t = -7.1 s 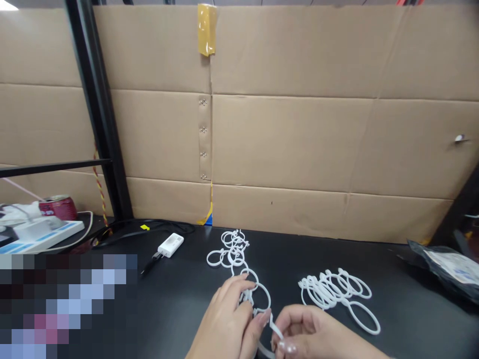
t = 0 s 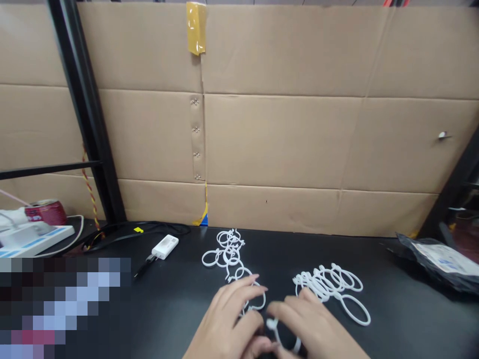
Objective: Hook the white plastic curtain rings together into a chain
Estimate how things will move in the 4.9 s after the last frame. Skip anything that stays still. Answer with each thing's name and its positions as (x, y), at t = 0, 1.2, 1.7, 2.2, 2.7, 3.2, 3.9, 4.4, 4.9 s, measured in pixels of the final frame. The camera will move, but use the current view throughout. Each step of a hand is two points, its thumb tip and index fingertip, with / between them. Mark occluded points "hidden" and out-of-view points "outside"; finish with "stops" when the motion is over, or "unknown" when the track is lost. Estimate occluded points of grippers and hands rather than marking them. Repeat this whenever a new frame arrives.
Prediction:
white plastic curtain ring: (284, 335) hidden hidden (345, 324) stops
white plastic curtain ring: hidden (267, 318) (266, 321) (263, 325) (275, 333) (274, 333) (278, 338) (277, 351) (281, 342)
left hand: (263, 331)/(262, 327) (247, 312)/(251, 302) (254, 313)/(249, 305) (262, 328)/(243, 315) (265, 320)/(260, 296) (255, 318)/(251, 316) (254, 320)/(269, 298) (249, 325)/(274, 309) (272, 341)/(269, 318)

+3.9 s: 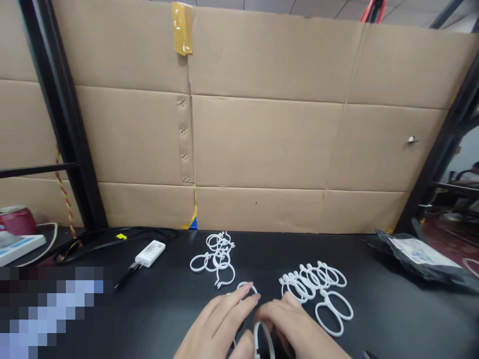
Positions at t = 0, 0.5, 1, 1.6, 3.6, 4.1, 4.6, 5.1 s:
white plastic curtain ring: (264, 341) (262, 355) (267, 344) hidden (327, 302) stops
white plastic curtain ring: hidden hidden hidden hidden (270, 354) (269, 350) (268, 347) (286, 326)
left hand: (241, 324)/(256, 300) (236, 330)/(261, 311) (258, 344)/(256, 321) (236, 311)/(239, 271) (232, 341)/(260, 300) unknown

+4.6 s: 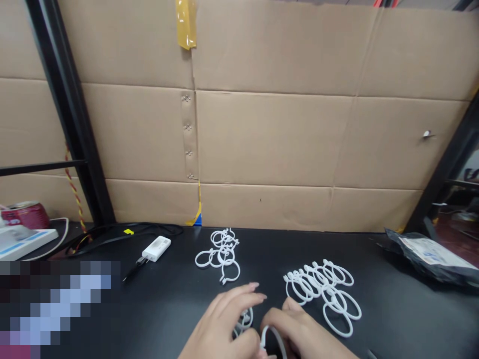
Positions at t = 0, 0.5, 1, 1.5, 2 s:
white plastic curtain ring: (274, 344) (293, 324) (311, 304) (311, 304) hidden
white plastic curtain ring: hidden hidden hidden (255, 312) (265, 309)
left hand: (250, 330)/(263, 316) (251, 316)/(250, 269) (255, 322)/(247, 269) (250, 314)/(249, 272) (245, 307)/(243, 319)
right hand: outside/(268, 358) (292, 290)/(291, 268) (260, 325)/(253, 329) (261, 322)/(260, 331) (277, 309)/(277, 316)

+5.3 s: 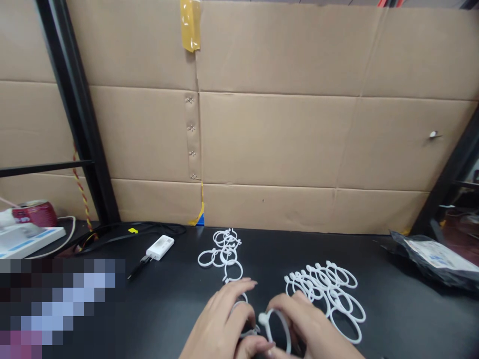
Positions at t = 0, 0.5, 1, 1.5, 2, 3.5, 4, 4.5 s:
white plastic curtain ring: hidden (248, 325) (248, 322) (260, 318) (257, 339) hidden (265, 342) (262, 321)
left hand: (264, 333)/(252, 328) (245, 310)/(249, 272) (247, 312)/(249, 273) (259, 344)/(261, 289) outside/(269, 312) unknown
right hand: (272, 339)/(270, 329) (287, 292)/(290, 272) (265, 332)/(259, 328) (273, 299)/(276, 309) (275, 325)/(272, 329) unknown

